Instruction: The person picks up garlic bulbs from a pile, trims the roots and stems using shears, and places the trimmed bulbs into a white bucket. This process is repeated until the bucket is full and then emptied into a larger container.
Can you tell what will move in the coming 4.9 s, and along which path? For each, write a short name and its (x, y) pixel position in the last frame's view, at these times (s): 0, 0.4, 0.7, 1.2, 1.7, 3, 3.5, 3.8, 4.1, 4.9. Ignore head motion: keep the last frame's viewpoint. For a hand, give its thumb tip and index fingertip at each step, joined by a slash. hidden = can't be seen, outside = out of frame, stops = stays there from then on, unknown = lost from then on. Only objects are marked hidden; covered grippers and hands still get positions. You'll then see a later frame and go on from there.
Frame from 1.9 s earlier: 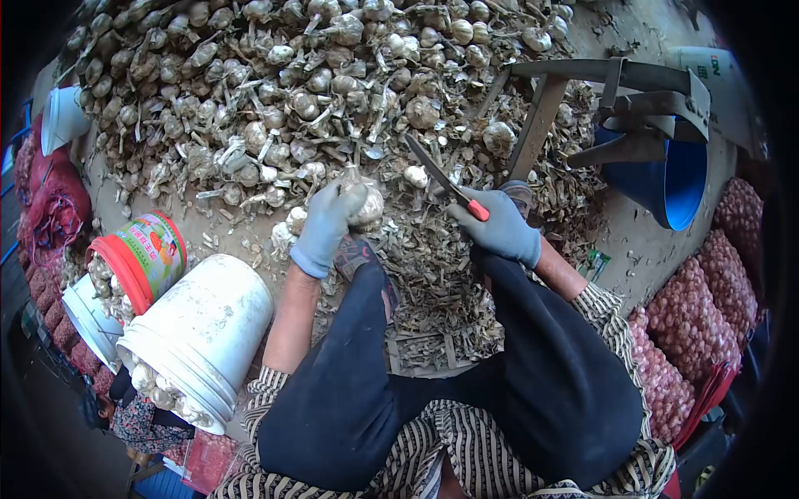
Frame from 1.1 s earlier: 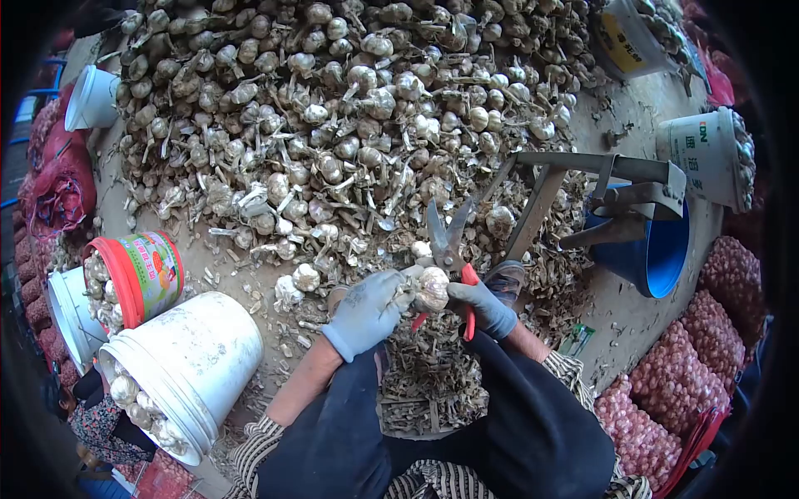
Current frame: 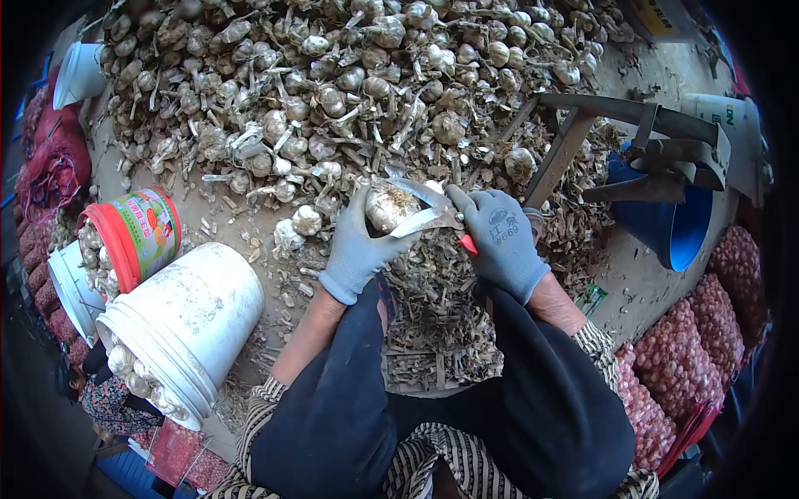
red-handled shears: (447, 216) (444, 224) (452, 229) (478, 222) (483, 222) (493, 211) (494, 209) (496, 207) stops
garlic bulb: (391, 208) (394, 225) (384, 241) (139, 407) hidden hidden hidden hidden hidden hidden
left hand: (410, 234)/(384, 187) (413, 243)/(394, 206) (374, 269)/(404, 232) (150, 437)/(132, 372) (334, 28)/(331, 18) outside outside (445, 11)/outside outside (371, 87)/(380, 39)
right hand: (465, 233)/(454, 183) (465, 240)/(448, 199) (451, 245)/(448, 215) (474, 237)/(470, 236) (476, 241)/(476, 240) (490, 232)/(476, 218) (487, 231)/(481, 232) (492, 227)/(484, 230) (500, 221)/(492, 227) (496, 228)/(487, 227)

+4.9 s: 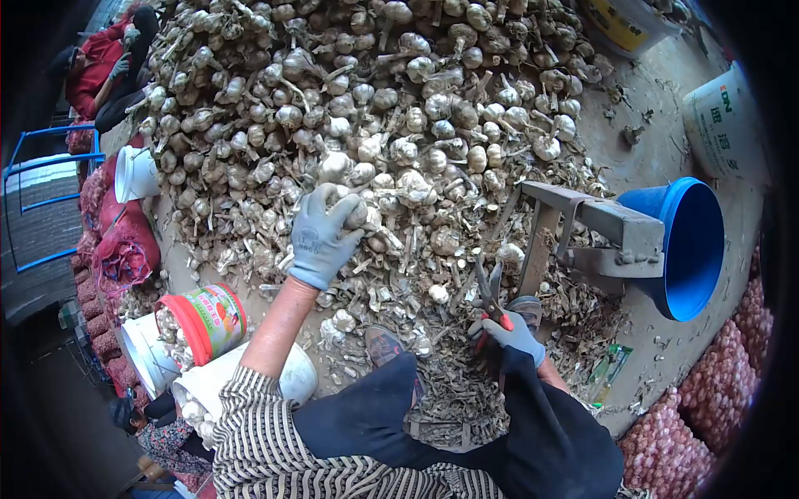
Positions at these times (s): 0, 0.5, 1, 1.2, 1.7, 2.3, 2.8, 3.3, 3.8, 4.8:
red-handled shears: (492, 303) (449, 303) (451, 318) (426, 329) (439, 336) (445, 345) (459, 325) (470, 322) (474, 326) (454, 321)
garlic bulb: (346, 208) (386, 294) (362, 322) (377, 326) (397, 342) (391, 370) (198, 457) (232, 466) hidden hidden
left hand: (359, 234)/(353, 200) (399, 302)/(389, 285) (380, 330)/(355, 302) (389, 338)/(366, 307) (407, 356)/(390, 323) (399, 393)/(405, 354) (199, 477)/(188, 429) (237, 477)/(236, 473) (307, 370)/(291, 350) (414, 342)/(395, 305)
right hand: (485, 322)/(481, 320) (460, 324)/(455, 285) (448, 339)/(448, 317) (439, 345)/(426, 311) (460, 350)/(440, 320) (454, 361)/(439, 336) (461, 345)/(463, 346) (472, 338)/(476, 340) (471, 347)/(476, 345) (449, 342)/(452, 326)

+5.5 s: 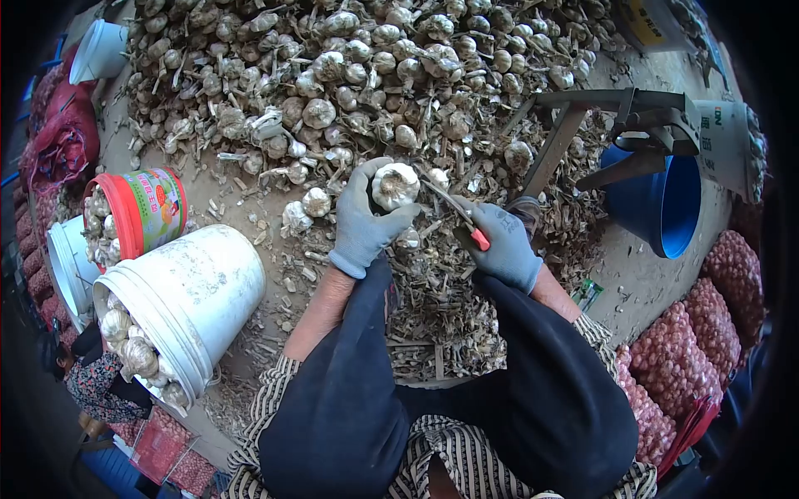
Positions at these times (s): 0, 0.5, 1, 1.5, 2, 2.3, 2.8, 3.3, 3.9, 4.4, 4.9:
red-handled shears: (459, 212) (456, 222) (452, 242) (444, 248) (484, 228) (497, 224) (525, 204) (526, 174) (473, 220) (493, 239) outside
garlic bulb: (396, 186) (414, 217) (400, 248) (387, 251) (178, 416) (117, 412) hidden hidden hidden hidden hidden
garlic bulb: hidden hidden hidden hidden hidden hidden hidden (414, 67) (399, 225) (316, 353) outside
left hand: (413, 206)/(385, 165) (424, 237)/(412, 194) (390, 263)/(418, 237) (408, 283)/(391, 228) (206, 413)/(144, 411) (121, 406)/(107, 415) (287, 236)/(273, 211) (421, 82)/(411, 40) (413, 260)/(385, 188) (298, 409)/(333, 293) unknown
right hand: (458, 238)/(453, 201) (475, 239)/(464, 199) (477, 259)/(453, 224) (464, 269)/(451, 221) (477, 253)/(480, 229) (494, 248)/(491, 230) (515, 229)/(506, 232) (515, 194)/(523, 171) (496, 242)/(494, 188) (518, 270)/(512, 220) outside

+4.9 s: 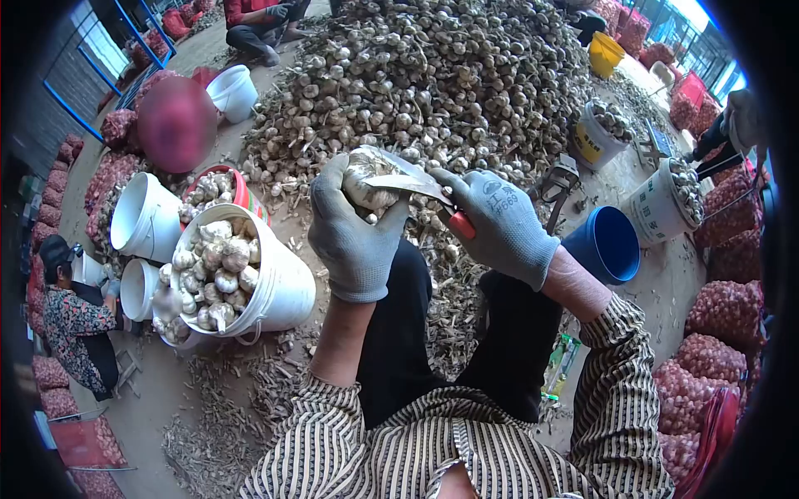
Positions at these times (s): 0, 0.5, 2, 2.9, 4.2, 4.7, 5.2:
red-handled shears: (432, 191) (435, 255) (444, 297) (470, 264) (485, 232) (495, 227) (490, 225)
garlic bulb: (371, 178) (381, 262) (370, 305) (181, 279) hidden hidden hidden
left hand: (404, 191)/(346, 156) (408, 261)/(359, 244) (356, 328)/(362, 282) (202, 281)/(187, 268) (438, 134)/(441, 126) (434, 132)/(427, 131) (435, 144)/(422, 128)
right hand: (449, 217)/(441, 172) (452, 276)/(441, 236) (448, 319)/(445, 292) (461, 284)/(451, 269) (481, 236)/(475, 241) (490, 230)/(483, 232) (483, 226)/(476, 228)

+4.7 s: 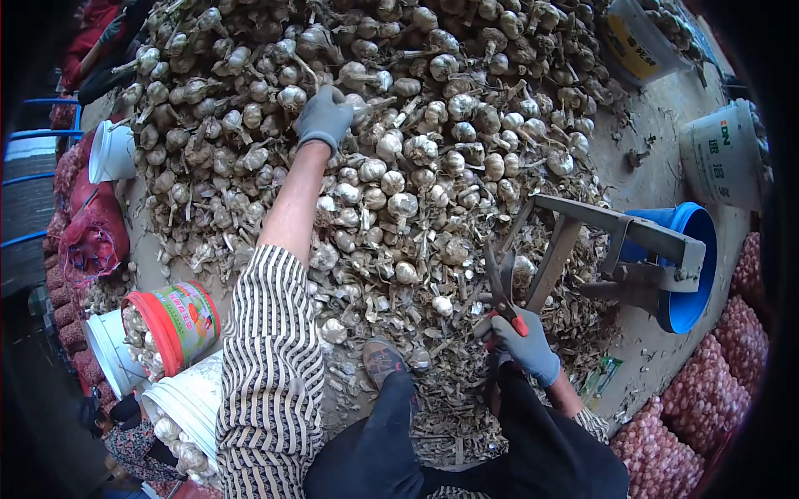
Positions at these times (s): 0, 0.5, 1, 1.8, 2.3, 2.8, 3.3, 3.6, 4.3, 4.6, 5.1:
red-handled shears: (503, 301) (493, 307) (480, 298) (449, 325) (454, 326) (454, 328) (472, 336) (492, 316) (482, 328) (475, 329) (484, 324)
garlic bulb: hidden hidden (410, 269) (389, 303) (407, 323) (414, 333) (396, 355) (212, 449) hidden hidden hidden
left hand: (352, 101)/(339, 101) (363, 118)/(330, 96) (423, 283)/(409, 251) (369, 312)/(398, 300) (417, 344)/(399, 301) (433, 345)/(406, 312) (409, 377)/(387, 324) (231, 446)/(188, 440) (143, 387)/(137, 390) (222, 165)/(208, 126) (358, 64)/(330, 47)
right hand: (495, 318)/(482, 310) (479, 323)/(469, 310) (478, 324)/(488, 289) (461, 343)/(455, 309) (477, 349)/(465, 309) (467, 345)/(461, 310) (467, 349)/(467, 324) (487, 335)/(484, 336) (474, 346)/(475, 345) (469, 348)/(475, 346) (477, 342)/(471, 348)

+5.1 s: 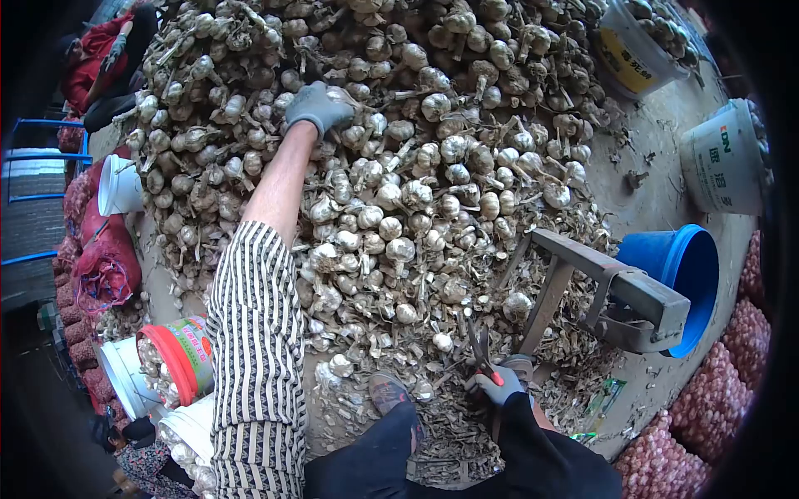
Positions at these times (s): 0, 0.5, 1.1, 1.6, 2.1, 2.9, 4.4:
red-handled shears: (483, 358) (451, 354) (448, 373) (447, 375) (445, 380) (456, 382) (453, 396)
garlic bulb: (337, 100) (400, 340) (394, 359) (403, 376) (400, 389) (406, 400) (411, 404)
left hand: (350, 110)/(322, 92) (413, 349)/(390, 325) (370, 367)/(394, 345) (408, 405)/(390, 356) (416, 411)/(396, 369) (401, 422)/(418, 382) (418, 423)/(425, 386)
right hand: (476, 376)/(471, 381) (448, 373)/(452, 337) (454, 388)/(451, 358) (460, 388)/(448, 356) (460, 389)/(448, 360) (472, 395)/(458, 365) (473, 403)/(457, 377)

